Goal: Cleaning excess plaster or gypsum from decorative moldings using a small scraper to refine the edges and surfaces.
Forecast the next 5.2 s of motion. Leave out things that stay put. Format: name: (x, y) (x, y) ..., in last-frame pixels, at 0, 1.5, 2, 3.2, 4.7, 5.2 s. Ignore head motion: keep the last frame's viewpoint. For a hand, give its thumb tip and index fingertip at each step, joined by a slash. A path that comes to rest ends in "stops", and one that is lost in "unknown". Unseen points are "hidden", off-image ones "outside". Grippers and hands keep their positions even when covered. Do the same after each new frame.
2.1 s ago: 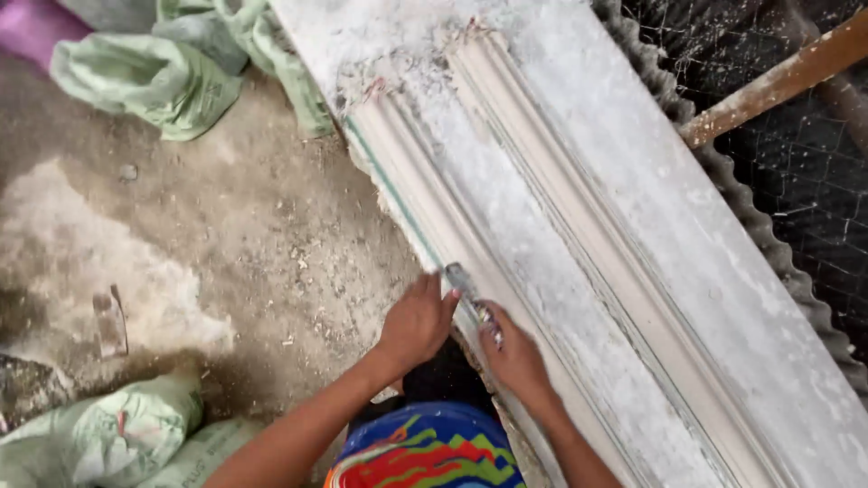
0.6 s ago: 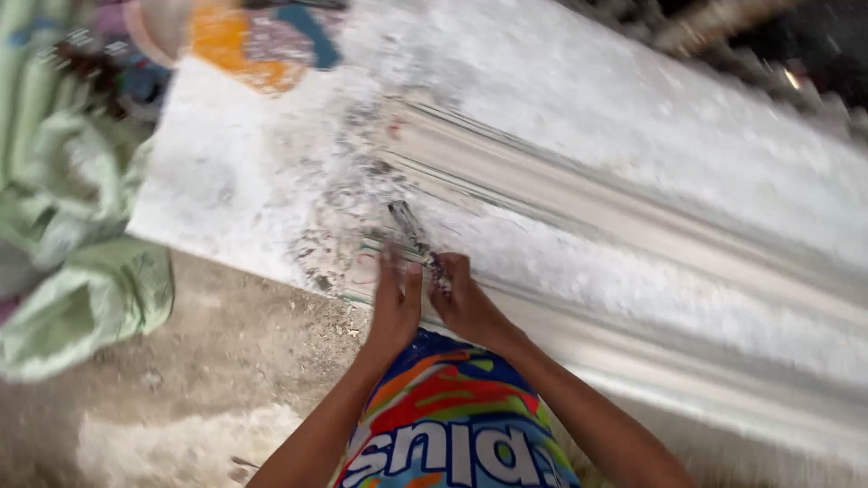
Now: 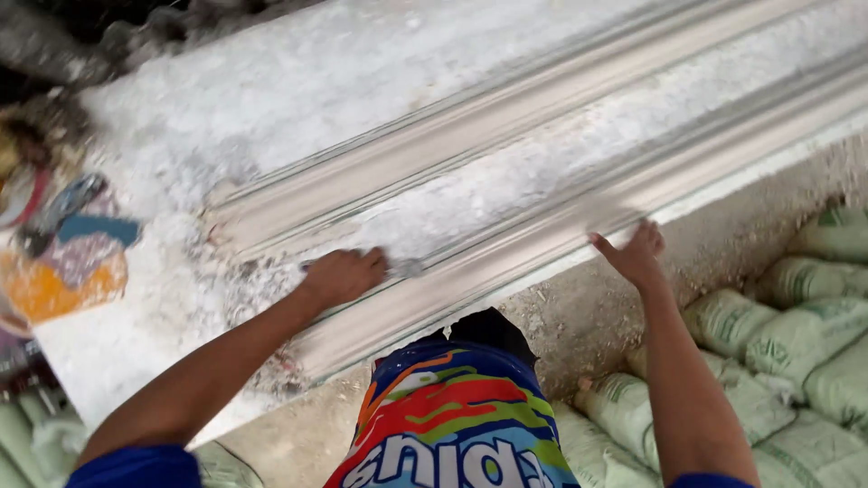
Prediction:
small metal scraper: (377, 268) (661, 132) (717, 110) (762, 86) outside outside
left hand: (383, 278)/(379, 265) (655, 142)/(661, 138) (713, 117)/(711, 117) (765, 89)/(746, 102) outside outside
right hand: (589, 240)/(646, 223) (752, 147)/(806, 128) (741, 154)/(797, 131) (736, 115)/(732, 116) outside outside

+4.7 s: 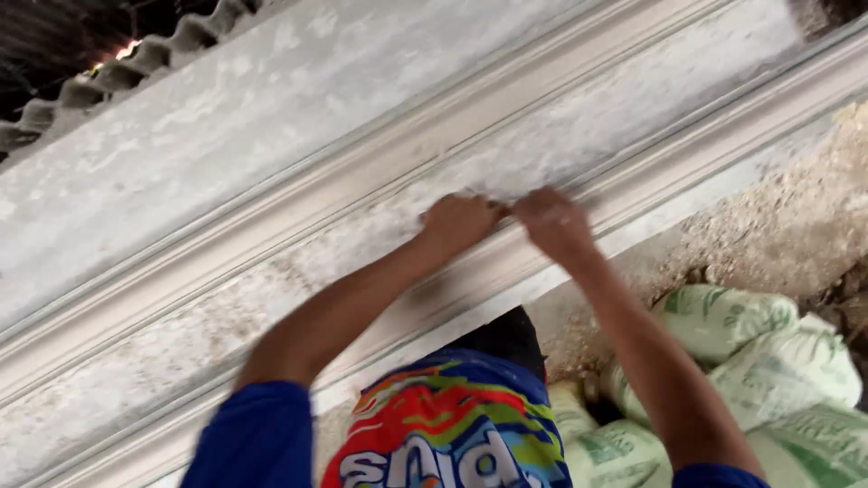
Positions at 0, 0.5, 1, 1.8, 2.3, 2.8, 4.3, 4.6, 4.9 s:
small metal scraper: (495, 207) (482, 228) (645, 131) (851, 14) (754, 64) (501, 381) outside outside outside
left hand: (494, 220)/(494, 216) (467, 248)/(468, 231) (632, 143)/(626, 136) (831, 27)/(828, 11) (752, 91)/(730, 106) (508, 402)/(531, 403) outside outside outside
right hand: (520, 210)/(523, 215) (505, 225)/(510, 229) (711, 130)/(740, 86) outside outside (646, 132)/(640, 110) outside outside outside

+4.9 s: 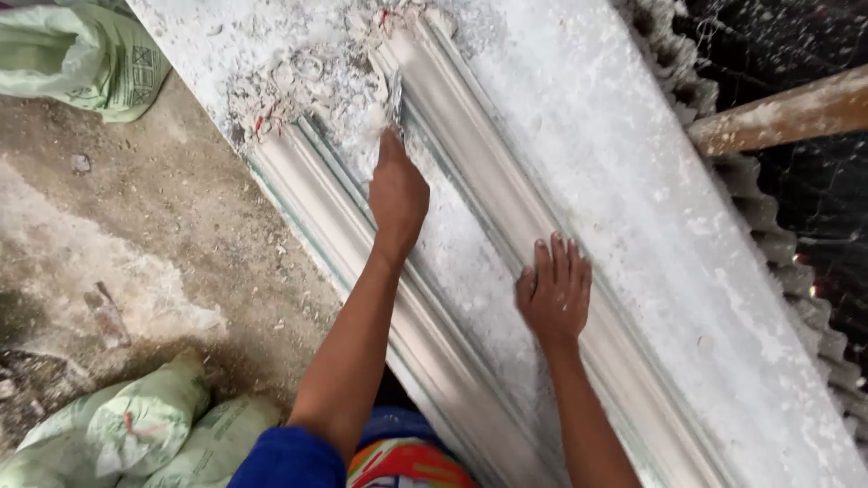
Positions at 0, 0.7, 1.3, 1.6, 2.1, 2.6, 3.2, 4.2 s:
small metal scraper: (393, 119) (473, 287) (501, 275) (558, 354) (645, 474) outside outside outside
left hand: (401, 165)/(386, 128) (466, 321)/(464, 287) (471, 277)/(484, 281) (525, 351)/(536, 352) (621, 472)/(624, 468) outside outside outside
right hand: (531, 269)/(538, 242) (536, 271)/(544, 243) (539, 380)/(570, 374) (527, 460)/outside (515, 474)/outside outside outside outside

